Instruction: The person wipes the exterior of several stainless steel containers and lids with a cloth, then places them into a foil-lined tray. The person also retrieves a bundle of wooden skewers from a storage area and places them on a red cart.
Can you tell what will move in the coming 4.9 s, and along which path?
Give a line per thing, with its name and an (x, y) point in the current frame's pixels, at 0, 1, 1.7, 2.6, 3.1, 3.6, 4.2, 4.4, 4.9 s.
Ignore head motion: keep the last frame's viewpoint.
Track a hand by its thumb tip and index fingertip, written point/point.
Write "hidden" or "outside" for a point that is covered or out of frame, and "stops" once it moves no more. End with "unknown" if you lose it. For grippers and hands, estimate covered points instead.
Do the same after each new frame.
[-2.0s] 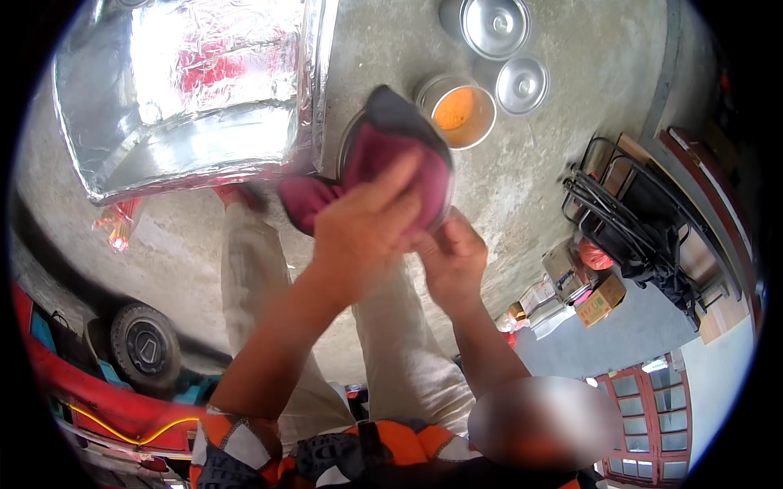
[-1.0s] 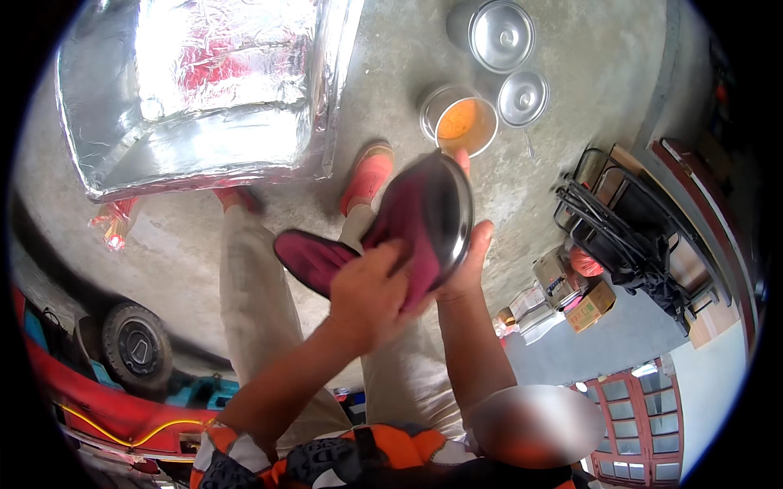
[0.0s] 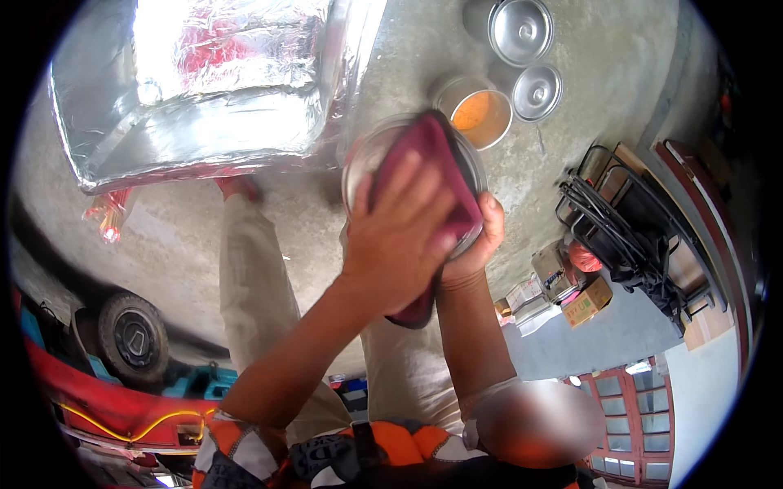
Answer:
maroon and black cloth: (428, 196) (355, 268) (337, 252) (304, 264) (242, 257) (283, 251) (298, 242) (330, 247) (360, 239)
round steel lid with knob: (410, 186) (374, 202) hidden (313, 215) (246, 200) outside outside stops
steel pot of orange powder: (476, 114) (467, 112) (426, 19) outside stops
left hand: (437, 233)/(440, 181) (360, 249)/(348, 222) (360, 263)/(347, 230) (322, 247)/(324, 218) (236, 198)/(274, 176) (253, 203)/(297, 203) (272, 206)/(305, 200) (308, 222)/(332, 206) (344, 240)/(354, 212)
right hand: (492, 204)/(445, 161) (474, 148)/(470, 146) (458, 110)/(463, 90) (290, 108)/(294, 121) (328, 264)/(294, 224) outside outside (392, 60)/(376, 76) (462, 143)/(472, 142)

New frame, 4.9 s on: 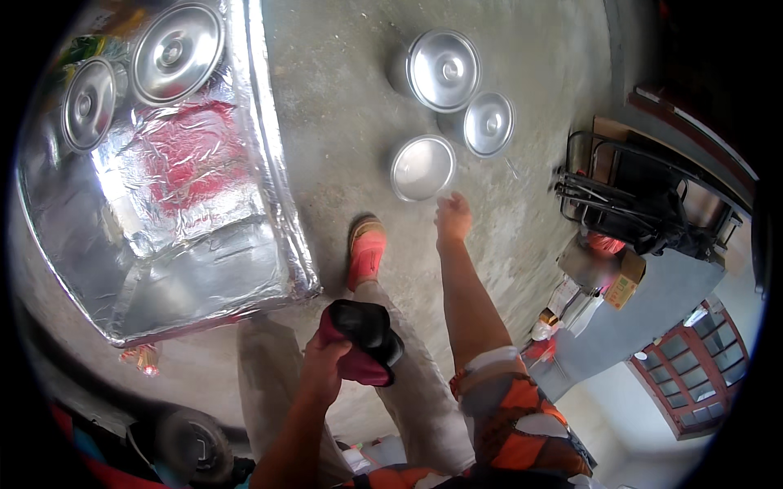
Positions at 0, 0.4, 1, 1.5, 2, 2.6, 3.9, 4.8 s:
maroon and black cloth: (361, 341) (368, 336) (369, 331) (367, 332) (368, 329) (367, 327) (415, 226) (366, 262)
steel pot of white powder: (421, 169) (421, 169) (421, 169) (421, 169) (421, 169) (403, 169) (448, 303) (453, 295)
clear plastic lid: (423, 169) (418, 168) (418, 169) (420, 179) (477, 113) stops
left hand: (347, 347)/(349, 318) (354, 341)/(354, 314) (356, 335)/(354, 310) (353, 337)/(352, 311) (354, 336)/(352, 310) (355, 331)/(354, 309) (411, 246)/(439, 242) (357, 291)/(374, 244)
right hand: (437, 200)/(448, 194) (436, 178)/(444, 171) (437, 182)/(439, 179) (448, 194)/(449, 191) (482, 151)/(482, 150) (432, 181)/(435, 176) (490, 266)/(480, 239) (512, 270)/(520, 226)

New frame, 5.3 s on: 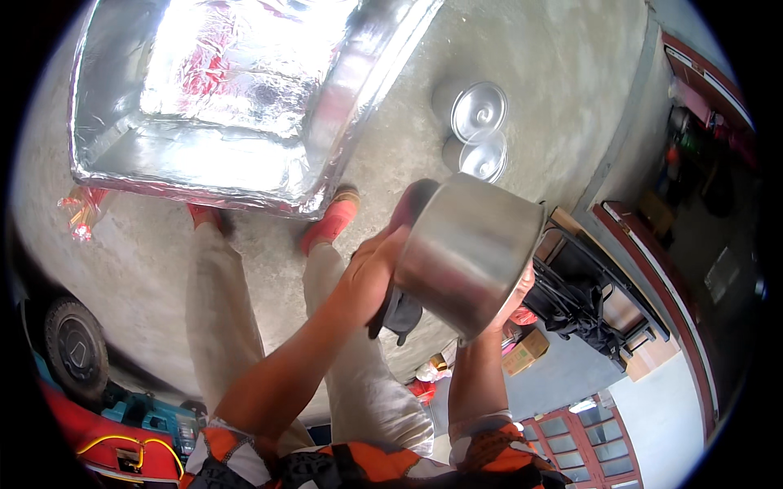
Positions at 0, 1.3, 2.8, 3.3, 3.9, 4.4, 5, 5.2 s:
maroon and black cloth: (401, 300) (232, 247) (251, 244) (255, 243) (266, 253) (268, 248) (308, 266) (314, 263)
steel pot of white powder: (469, 253) (245, 26) (240, 22) stops
left hand: (395, 236)/(416, 218) (208, 221)/(247, 216) (230, 219)/(268, 216) (231, 216)/(267, 214) (242, 222)/(281, 220) (246, 217)/(283, 216) (290, 235)/(317, 250) (295, 234)/(320, 245)
right hand: (489, 245)/(503, 220) (278, 44)/(291, 38) (333, 0)/(334, 8) outside (273, 31)/(282, 29) (326, 41)/(338, 26) (458, 169)/(452, 169) (454, 164)/(452, 164)

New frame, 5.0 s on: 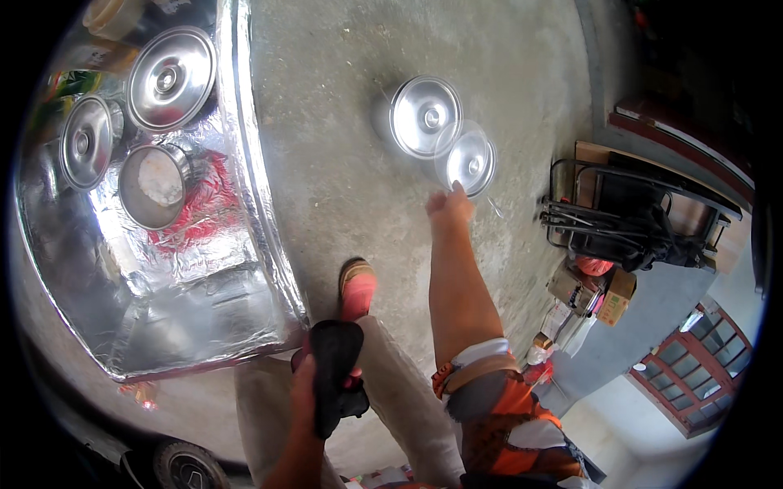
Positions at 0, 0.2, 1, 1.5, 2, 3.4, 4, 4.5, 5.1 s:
maroon and black cloth: (335, 373) (339, 368) (309, 395) (300, 395) (344, 377) (349, 361) (350, 361) (350, 362) (354, 357)
clear plastic lid: (464, 155) (467, 154) (144, 201) (158, 187) stops
round steel lid with knob: (426, 117) (426, 117) (426, 117) (426, 117) (426, 117) (441, 124) (474, 149) (475, 165) (481, 169)
long-handled metal ladle: (380, 89) (380, 89) (380, 89) (380, 89) (380, 89) (380, 89) (380, 89) (380, 89) (410, 104)
left hand: (303, 356)/(340, 351) (307, 353)/(341, 346) (334, 369)/(353, 363) (326, 373)/(346, 365) (323, 360)/(351, 360) (328, 345)/(346, 336) (326, 345)/(341, 334) (323, 345)/(347, 341) (336, 346)/(350, 335)
right hand: (455, 182)/(450, 186) (449, 179)/(446, 181) (196, 212)/(198, 217) (198, 197)/(201, 205) (364, 197)/(368, 194) (440, 129)/(454, 125) (473, 147)/(483, 147) (473, 166)/(478, 166) (417, 163)/(418, 161)

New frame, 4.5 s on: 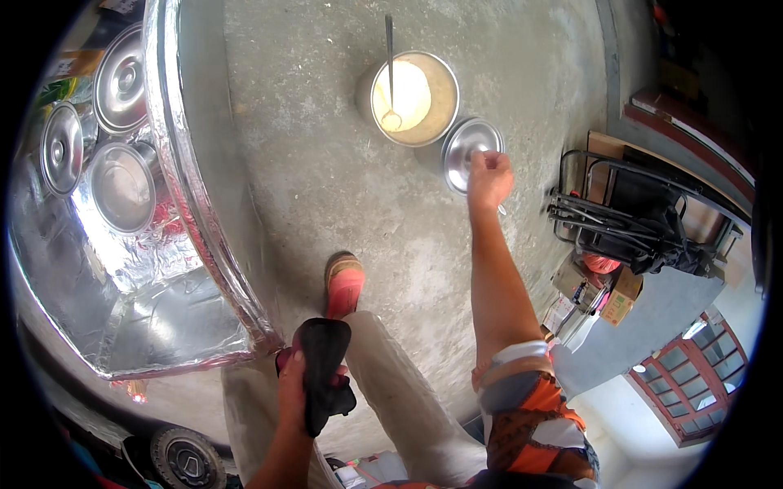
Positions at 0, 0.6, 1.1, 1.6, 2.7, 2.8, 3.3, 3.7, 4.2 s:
maroon and black cloth: (324, 370) (327, 367) (299, 371) (340, 368) (346, 404) (345, 405) (292, 367) (232, 292) (279, 322)
large steel pot of yellow powder: (412, 99) (408, 109) (425, 331) (482, 408) (455, 358) (457, 361) (454, 401) (448, 431) (448, 419)
long-handled metal ladle: (390, 76) (391, 84) (502, 477) (496, 445) (390, 444) (389, 447) (263, 442) (416, 417) (566, 439)
left hand: (295, 352)/(323, 347) (306, 356)/(324, 342) (307, 372)/(283, 345) (362, 366)/(355, 356) (351, 376)/(337, 376) (351, 380)/(338, 380) (295, 373)/(293, 369) (325, 376)/(340, 389) (402, 384)/(420, 388)
right hand: (471, 156)/(478, 156) (407, 151)/(410, 148) (454, 321)/(454, 321) (496, 362)/(488, 362) (443, 362)/(468, 307) (446, 363)/(470, 306) (476, 350)/(487, 275) (468, 335)/(439, 290) (452, 345)/(450, 315)

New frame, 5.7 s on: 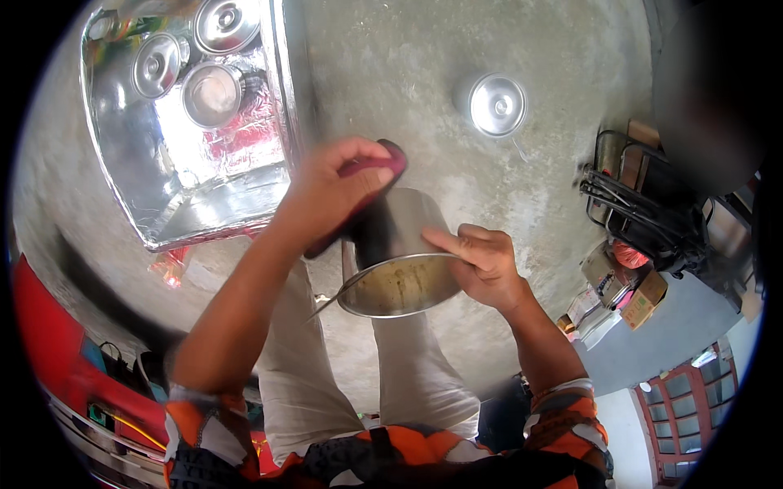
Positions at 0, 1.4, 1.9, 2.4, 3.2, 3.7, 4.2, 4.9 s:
maroon and black cloth: (367, 177) (414, 149) (328, 189) (304, 244) (293, 205) (340, 322) (295, 296) (302, 288)
large steel pot of yellow powder: (401, 254) (435, 259) (421, 289) (480, 258) (418, 261) (302, 236) (183, 171) (191, 162)
long-handled metal ladle: (336, 297) (577, 171) (557, 170) (597, 165) (538, 137) (337, 93) (184, 136) (178, 144)
left hand: (394, 179)/(394, 169) (384, 184)/(412, 183) (311, 193)/(343, 193) (306, 292)/(306, 248) (288, 221)/(307, 185) (339, 280)/(351, 268) (311, 281)/(330, 282) (327, 282)/(340, 279)
right hand: (462, 258)/(429, 231) (475, 221)/(482, 205) (466, 229)/(465, 207) (528, 211)/(520, 204) (454, 219)/(450, 203) (328, 187)/(317, 165) (198, 157)/(194, 140) (205, 147)/(206, 132)

